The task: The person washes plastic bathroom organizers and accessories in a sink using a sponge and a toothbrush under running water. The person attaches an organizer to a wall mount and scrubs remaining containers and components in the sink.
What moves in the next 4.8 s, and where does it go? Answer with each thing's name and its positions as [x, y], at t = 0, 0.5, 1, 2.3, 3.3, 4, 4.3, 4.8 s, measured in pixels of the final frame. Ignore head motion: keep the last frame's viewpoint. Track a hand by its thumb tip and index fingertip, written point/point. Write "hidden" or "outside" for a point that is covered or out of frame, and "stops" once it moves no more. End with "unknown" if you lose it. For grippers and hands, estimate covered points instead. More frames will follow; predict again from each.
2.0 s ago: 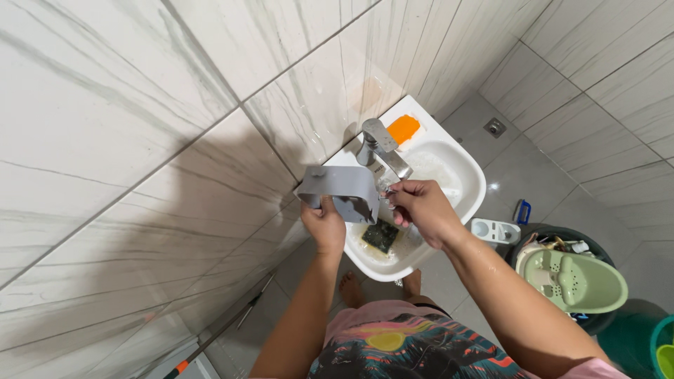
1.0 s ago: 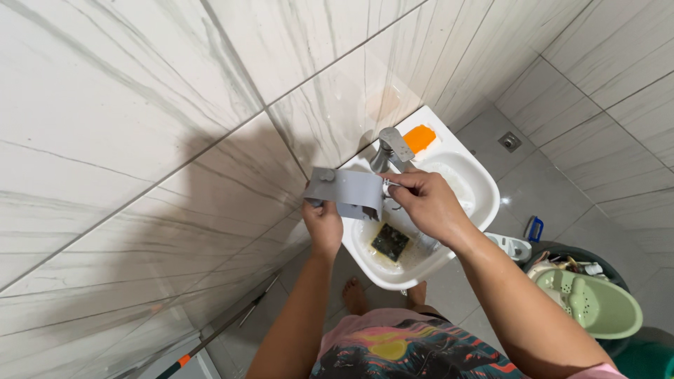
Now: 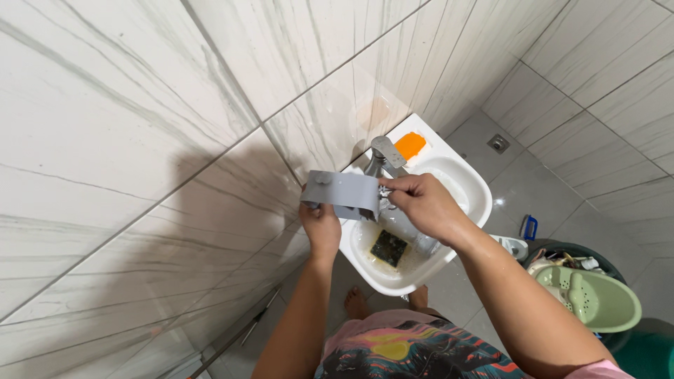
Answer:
gray plastic organizer box: [342, 194] [345, 193] [346, 194] outside outside outside outside outside
small metal hook: [386, 194] [389, 195] [389, 201] hidden hidden outside hidden hidden
left hand: [327, 191]/[329, 186] [329, 191]/[330, 183] [331, 190]/[330, 180] [525, 9]/outside outside outside outside outside
right hand: [393, 195]/[378, 184] [394, 194]/[376, 182] [393, 198]/[376, 188] [605, 2]/outside outside outside outside outside

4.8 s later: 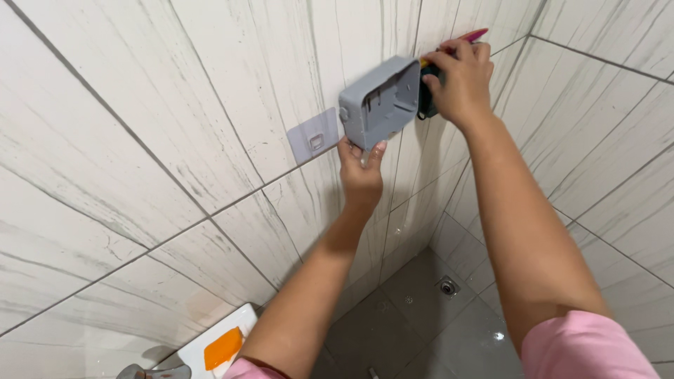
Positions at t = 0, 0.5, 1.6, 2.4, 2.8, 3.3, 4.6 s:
gray plastic organizer box: [380, 102] [386, 95] [382, 102] [384, 119] [386, 128] hidden hidden
pink and yellow toothbrushes: [455, 45] [441, 46] [435, 50] [423, 72] [423, 76] hidden hidden
left hand: [380, 143]/[355, 127] [386, 132]/[359, 125] [380, 137]/[354, 137] [375, 150]/[357, 157] [373, 192]/[351, 187] outside outside
right hand: [430, 77]/[428, 57] [434, 55]/[435, 42] [422, 69]/[423, 59] [415, 93]/[406, 69] [427, 106]/[408, 84] outside/[291, 371] outside

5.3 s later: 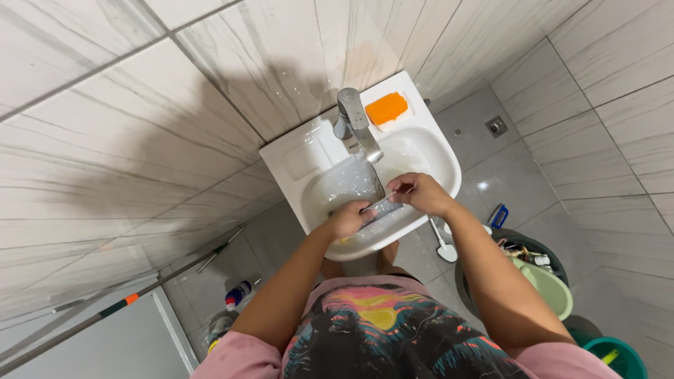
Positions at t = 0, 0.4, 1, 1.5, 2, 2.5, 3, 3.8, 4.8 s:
clear plastic lid with gray edge: [355, 192] [353, 188] [353, 186] [349, 181] [343, 177] [371, 195] [358, 201] [376, 187] [384, 194]
yellow and dark green sponge: [345, 238] [345, 238] [358, 206] [369, 179] [360, 167] [368, 185] [360, 188] [353, 214] [382, 191]
white toothbrush: [390, 197] [402, 194] [423, 189] [423, 189] [423, 189] [423, 189] hidden hidden hidden
left hand: [375, 213]/[374, 215] [360, 205]/[363, 196] [334, 186]/[342, 184] [359, 182]/[374, 184] [353, 178]/[366, 182] [342, 186]/[345, 196] [339, 180]/[351, 180] [352, 177]/[366, 184] [375, 204]/[375, 183]
right hand: [394, 199]/[393, 192] [402, 192]/[403, 176] [366, 217]/[361, 210] [367, 197]/[371, 179] [363, 186]/[361, 179] [375, 199]/[371, 186] [371, 191]/[373, 177] [357, 218]/[351, 209] [392, 191]/[387, 178]

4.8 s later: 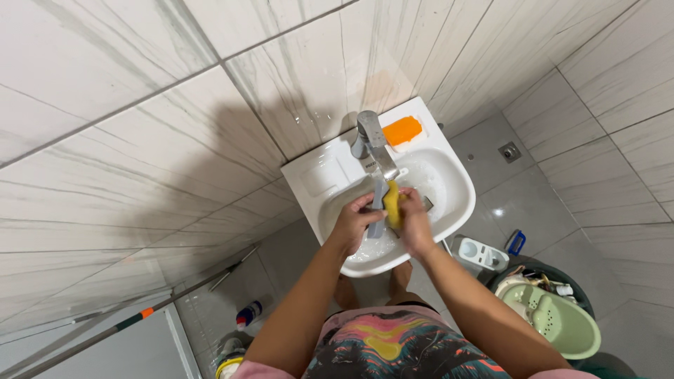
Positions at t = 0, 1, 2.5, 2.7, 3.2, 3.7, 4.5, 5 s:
clear plastic lid with gray edge: [395, 204] [401, 199] [395, 197] [406, 195] [395, 201] [399, 196] [400, 195] [389, 196]
yellow and dark green sponge: [392, 204] [362, 200] [374, 197] [378, 187] [366, 201] [365, 218] [367, 208] [361, 202]
left hand: [385, 215]/[385, 195] [347, 192]/[369, 189] [360, 196]/[369, 189] [363, 196]/[375, 193] [353, 194]/[364, 191] [342, 183]/[357, 181] [349, 194]/[361, 190] [350, 195]/[358, 196]
right hand: [402, 203]/[397, 191] [367, 204]/[361, 187] [373, 200]/[378, 192] [374, 195]/[383, 187] [366, 205]/[374, 184] [362, 216]/[372, 187] [362, 199]/[373, 187] [365, 202]/[367, 178]

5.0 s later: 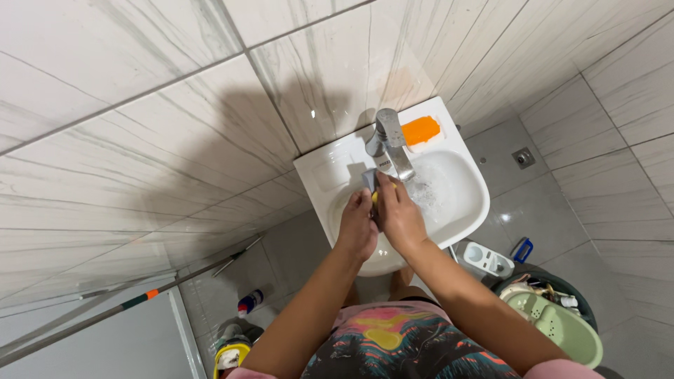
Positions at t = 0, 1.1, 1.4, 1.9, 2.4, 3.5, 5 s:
clear plastic lid with gray edge: [404, 194] [395, 202] [403, 200] [420, 199] [413, 197] [398, 204] [378, 194]
yellow and dark green sponge: [375, 198] [377, 237] [384, 227] [411, 190] [417, 217] [413, 228] [413, 228]
left hand: [365, 190]/[372, 191] [333, 192]/[353, 191] [335, 186]/[357, 188] [376, 194]/[392, 203] [410, 193]/[400, 188] [392, 202]/[389, 203] [371, 180]/[368, 180]
right hand: [380, 198]/[384, 174] [380, 229]/[381, 220] [388, 215]/[385, 214] [397, 190]/[402, 188] [404, 224]/[415, 212] [407, 186]/[406, 183] [392, 179]/[392, 176]

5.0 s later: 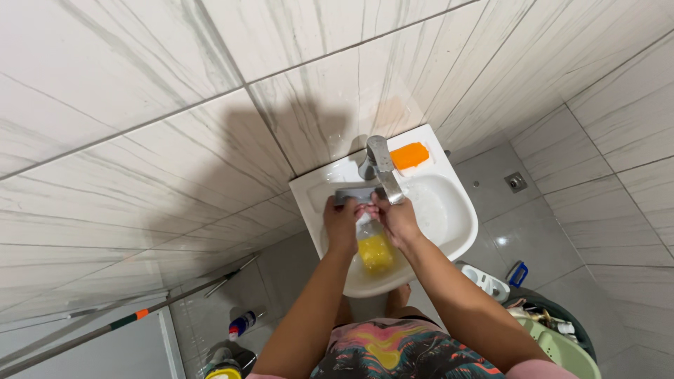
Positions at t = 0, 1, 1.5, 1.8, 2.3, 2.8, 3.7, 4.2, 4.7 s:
clear plastic lid with gray edge: [360, 213] [384, 212] [369, 211] [369, 216] [388, 213] [393, 216] [392, 213] [398, 219] [368, 201]
left hand: [354, 199]/[351, 199] [387, 193]/[400, 191] [391, 210]/[398, 202] [378, 224]/[381, 216] [397, 194]/[369, 181] [393, 206]/[389, 187] [402, 202]/[389, 185] [393, 195]/[397, 184] [349, 189]/[347, 176]
right hand: [374, 198]/[374, 195] [429, 231]/[424, 210] [395, 205]/[398, 184] [378, 181]/[379, 189] [410, 196]/[402, 186] [425, 192]/[412, 190] [422, 193]/[412, 197] [418, 225]/[424, 214] [385, 188]/[386, 201]

